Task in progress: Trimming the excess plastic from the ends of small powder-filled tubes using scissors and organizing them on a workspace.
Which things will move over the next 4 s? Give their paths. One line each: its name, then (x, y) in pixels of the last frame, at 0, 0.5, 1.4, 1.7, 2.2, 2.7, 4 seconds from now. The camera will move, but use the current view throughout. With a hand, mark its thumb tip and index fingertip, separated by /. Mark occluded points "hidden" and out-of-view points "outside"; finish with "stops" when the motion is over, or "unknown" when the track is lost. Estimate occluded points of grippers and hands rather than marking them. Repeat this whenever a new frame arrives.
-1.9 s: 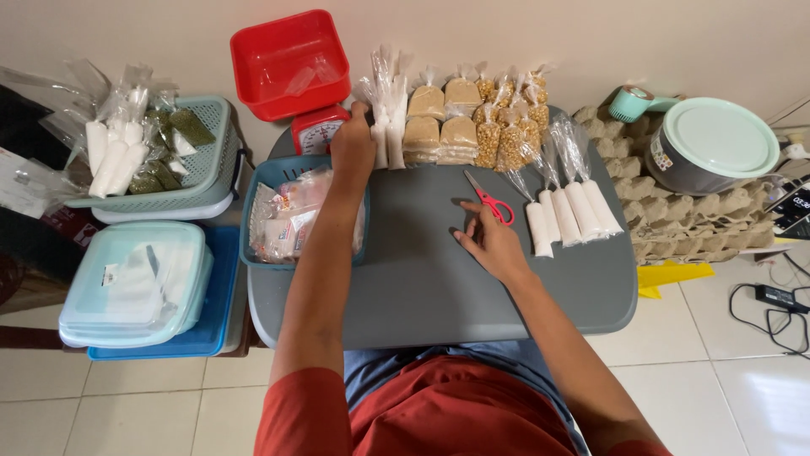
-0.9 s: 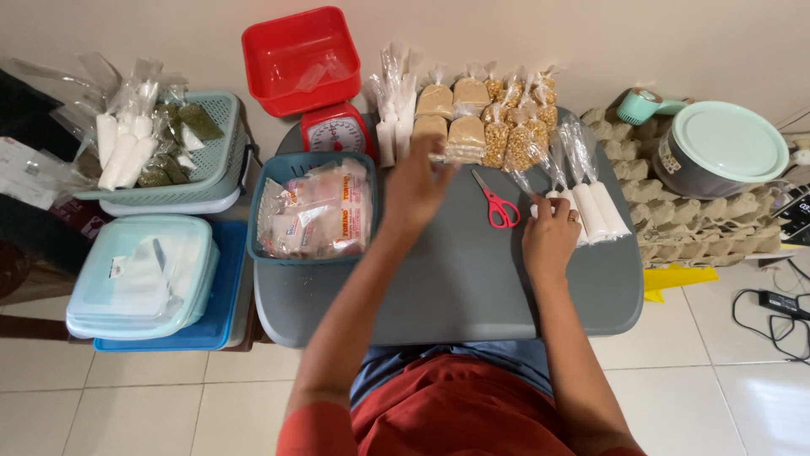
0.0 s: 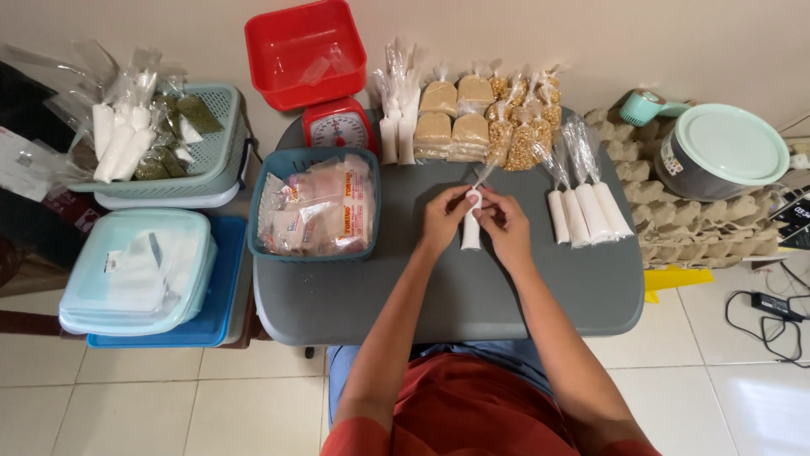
white powder-filled plastic tube: (472, 220) (475, 237) (478, 251) (478, 253) (474, 212) (477, 193) (461, 204)
left hand: (476, 196)/(470, 187) (490, 218)/(485, 200) (488, 217)/(483, 223) (488, 220)/(485, 223) (458, 189)/(463, 190) (471, 195)/(460, 179) (478, 206)/(467, 179)
right hand: (475, 210)/(482, 191) (486, 199)/(486, 192) (491, 192)/(482, 193) (492, 192)/(483, 192) (467, 210)/(471, 192) (483, 206)/(476, 191) (454, 227)/(475, 184)

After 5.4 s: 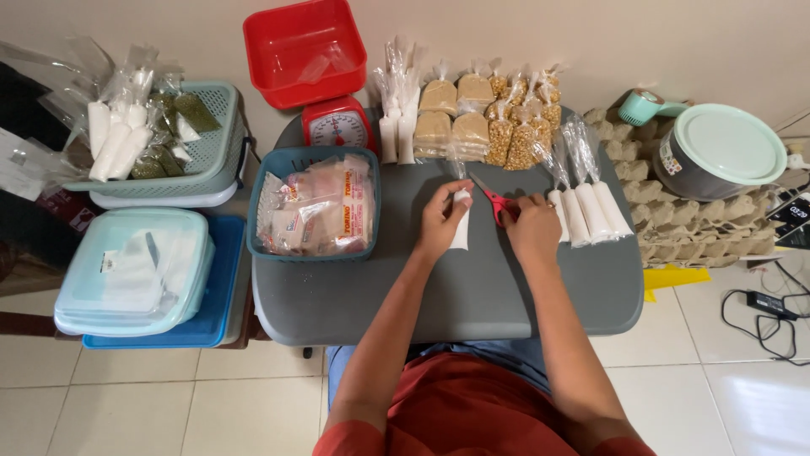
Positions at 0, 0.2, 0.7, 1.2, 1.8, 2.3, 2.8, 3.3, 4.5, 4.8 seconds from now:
red-handled scissors: (496, 201) (498, 199) (518, 199) (516, 194) (508, 155) (503, 133) (503, 126) (491, 132) (508, 186) (510, 185)
white powder-filled plastic tube: (461, 220) (461, 224) (462, 237) (465, 247) stops
left hand: (468, 198)/(467, 182) (462, 189)/(468, 182) (466, 205)/(470, 184) (466, 218)/(470, 175) (476, 216)/(480, 185) (476, 210)/(463, 199) (478, 209)/(463, 197) (470, 215)/(482, 185) (462, 207)/(476, 176) (460, 203)/(467, 169)
right hand: (505, 214)/(514, 207) (514, 215)/(521, 206) (531, 216)/(532, 202) (530, 208)/(528, 198) (481, 179)/(490, 160) (480, 152)/(495, 139) (480, 141)/(496, 130) (473, 158)/(482, 140) (518, 199)/(514, 198) (524, 197)/(517, 198)

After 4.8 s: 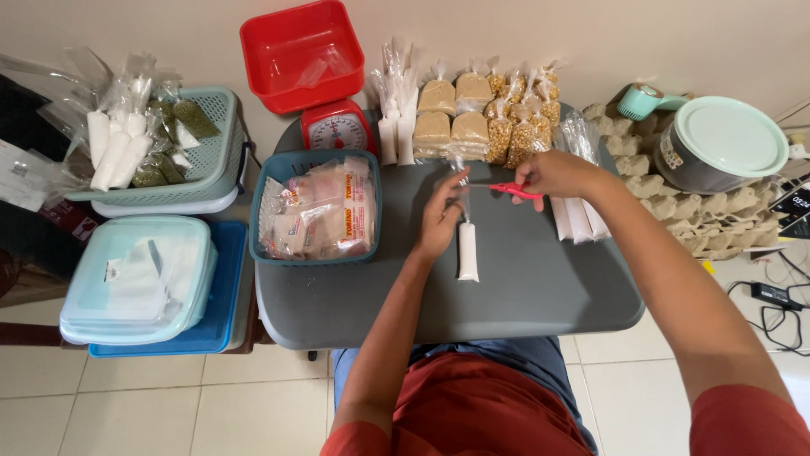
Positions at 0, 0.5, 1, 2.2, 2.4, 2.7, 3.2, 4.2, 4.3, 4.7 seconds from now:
white powder-filled plastic tube: (467, 251) (465, 251) (465, 251) (473, 246) (470, 238) (455, 225) (458, 221) (462, 213) stops
left hand: (458, 204)/(465, 170) (455, 191)/(461, 184) (371, 82)/(382, 76) (481, 253)/(458, 231) (478, 233)/(466, 216) (438, 213)/(441, 191) (470, 230)/(452, 196) (467, 207)/(458, 194) (459, 202)/(462, 193) (460, 188)/(466, 194)
right hand: (522, 196)/(516, 198) (510, 191)/(508, 181) (504, 193)/(497, 190) stops

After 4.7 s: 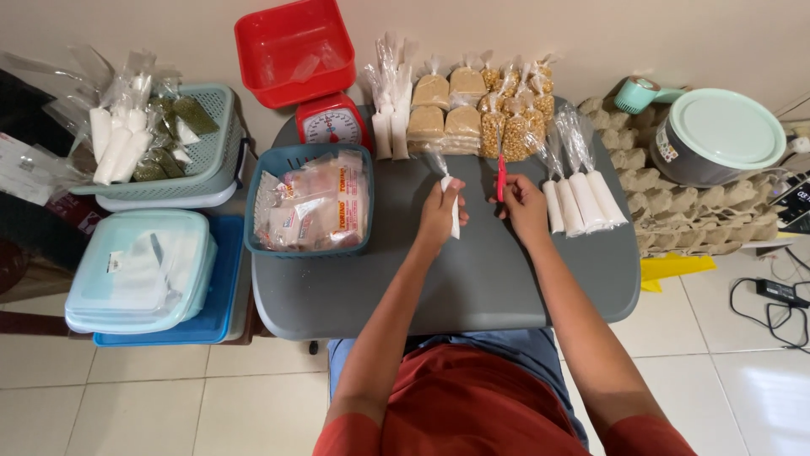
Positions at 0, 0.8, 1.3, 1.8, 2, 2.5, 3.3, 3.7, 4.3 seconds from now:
white powder-filled plastic tube: (452, 206) (454, 203) (456, 200) (455, 207) (444, 198) (406, 129) (406, 134) (408, 141) (408, 141)
left hand: (455, 180)/(463, 187) (480, 217)/(463, 187) (474, 203)/(449, 172) (461, 206)/(445, 193) (450, 194)/(435, 178) (412, 137)/(396, 121) (412, 157)/(408, 140) (452, 149)/(443, 139) (607, 203)/(564, 177)
right hand: (502, 184)/(495, 181) (500, 185)/(494, 181) (500, 184)/(494, 182) (499, 185)/(492, 182) (500, 184)/(492, 181) (500, 187)/(493, 181) (497, 184)/(492, 180) (497, 186)/(492, 181) (515, 184)/(513, 179)

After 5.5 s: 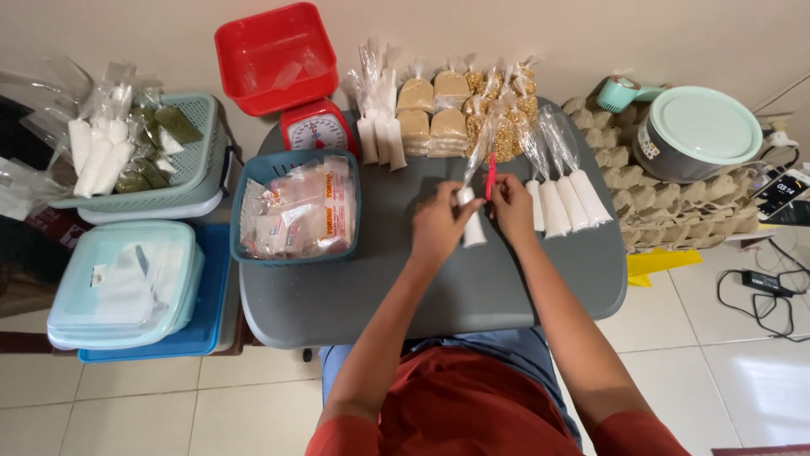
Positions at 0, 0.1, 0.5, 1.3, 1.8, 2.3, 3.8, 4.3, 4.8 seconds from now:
red-handled scissors: (491, 171) (490, 173) (489, 172) (494, 174) (503, 178) (511, 180) (514, 170) (516, 169) (522, 172)
white powder-filled plastic tube: (471, 217) (458, 217) (461, 220) (454, 210) (478, 229) (460, 249) (454, 250) (450, 253) (452, 230)
left hand: (482, 202)/(459, 187) (465, 207)/(442, 188) (477, 230)/(462, 194) (458, 219)/(447, 199) (478, 225)/(467, 206) (480, 227)/(467, 206) (471, 212)/(478, 224) (470, 211)/(475, 226) (461, 198)/(465, 192)
right hand: (490, 183)/(488, 180) (491, 184)/(487, 182) (492, 185)/(486, 181) (486, 182)/(488, 181) (477, 188)/(491, 181) (484, 186)/(499, 182) (490, 172)/(504, 171) (492, 171)/(507, 169) (497, 168)/(512, 167)

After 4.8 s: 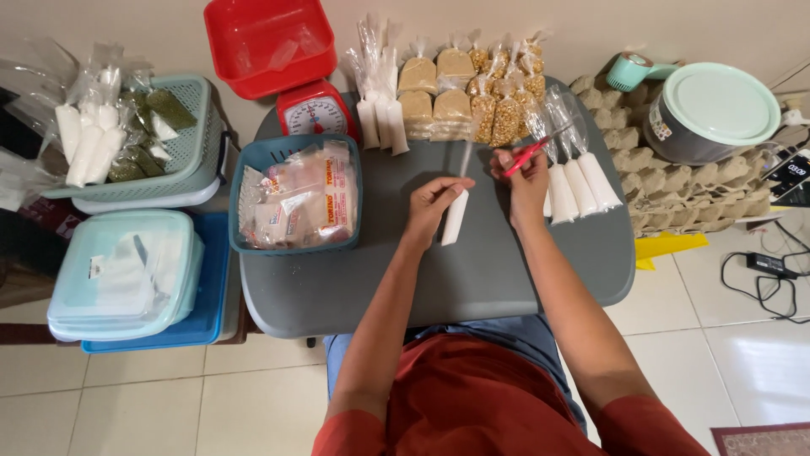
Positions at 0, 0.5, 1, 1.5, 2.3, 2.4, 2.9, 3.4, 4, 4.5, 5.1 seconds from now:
red-handled scissors: (526, 155) (507, 164) (508, 164) (483, 179) (478, 187) (472, 193) (486, 169) (480, 178) (467, 188) (502, 168) (487, 160)
white powder-filled plastic tube: (454, 217) (462, 223) (463, 223) (448, 183) (447, 183) (444, 190) (452, 213) (456, 216) (454, 233) stops
left hand: (463, 183)/(468, 177) (468, 191)/(481, 188) (466, 192)/(478, 189) (435, 173)/(428, 152) (450, 178)/(435, 153) (438, 173)/(433, 153) (456, 181)/(446, 172) (456, 185)/(458, 159) (442, 179)/(443, 155) (442, 182)/(452, 150) (447, 178)/(459, 143)
right hand: (501, 151)/(516, 150) (478, 174)/(493, 165) (480, 173)/(496, 164) (455, 198)/(468, 179) (453, 211)/(466, 189) (450, 217)/(461, 189) (470, 178)/(476, 165) (463, 192)/(476, 175) (458, 205)/(463, 187) (512, 179)/(510, 175) (496, 167)/(492, 159)

